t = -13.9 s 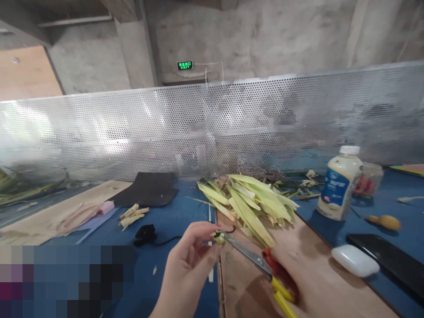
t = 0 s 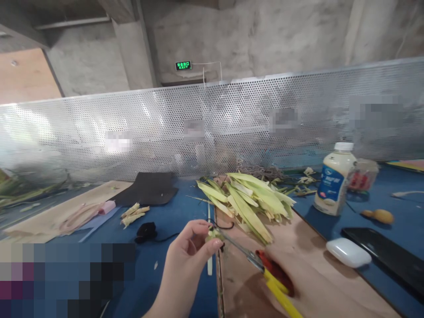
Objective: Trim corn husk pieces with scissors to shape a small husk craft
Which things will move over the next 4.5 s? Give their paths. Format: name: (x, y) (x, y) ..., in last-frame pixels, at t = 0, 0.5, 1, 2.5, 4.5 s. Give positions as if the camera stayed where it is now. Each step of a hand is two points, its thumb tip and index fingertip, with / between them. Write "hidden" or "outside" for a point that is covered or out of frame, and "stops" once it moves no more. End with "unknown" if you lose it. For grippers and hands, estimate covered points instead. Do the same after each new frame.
small corn husk craft: (215, 235) (215, 236) (216, 236) (215, 235) (209, 228)
left hand: (220, 238)/(212, 237) (220, 238)/(214, 231) (220, 238)/(213, 231) (220, 238)/(212, 231) (211, 228)/(208, 225)

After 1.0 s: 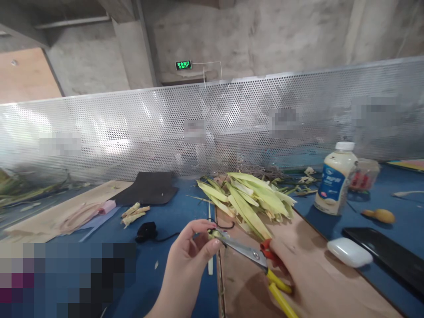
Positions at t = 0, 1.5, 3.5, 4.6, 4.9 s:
small corn husk craft: (216, 236) (216, 235) (209, 228) (223, 241) (223, 241)
left hand: (220, 238)/(213, 231) (220, 238)/(212, 230) (211, 227)/(208, 225) (222, 238)/(223, 231) (224, 239)/(223, 233)

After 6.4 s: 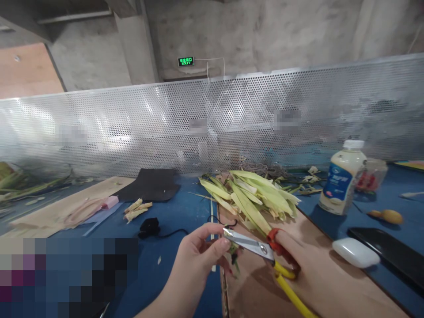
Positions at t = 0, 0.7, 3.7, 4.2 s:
red and yellow handled scissors: (272, 254) (275, 254) (273, 240) hidden
small corn husk craft: (230, 246) (223, 233) (201, 226) (204, 229)
left hand: (231, 239)/(229, 236) (225, 229)/(221, 229) (204, 217)/(204, 223) (204, 216)/(207, 222)
right hand: (288, 265)/(280, 259) (278, 266)/(281, 261) (286, 248)/(280, 237) unknown

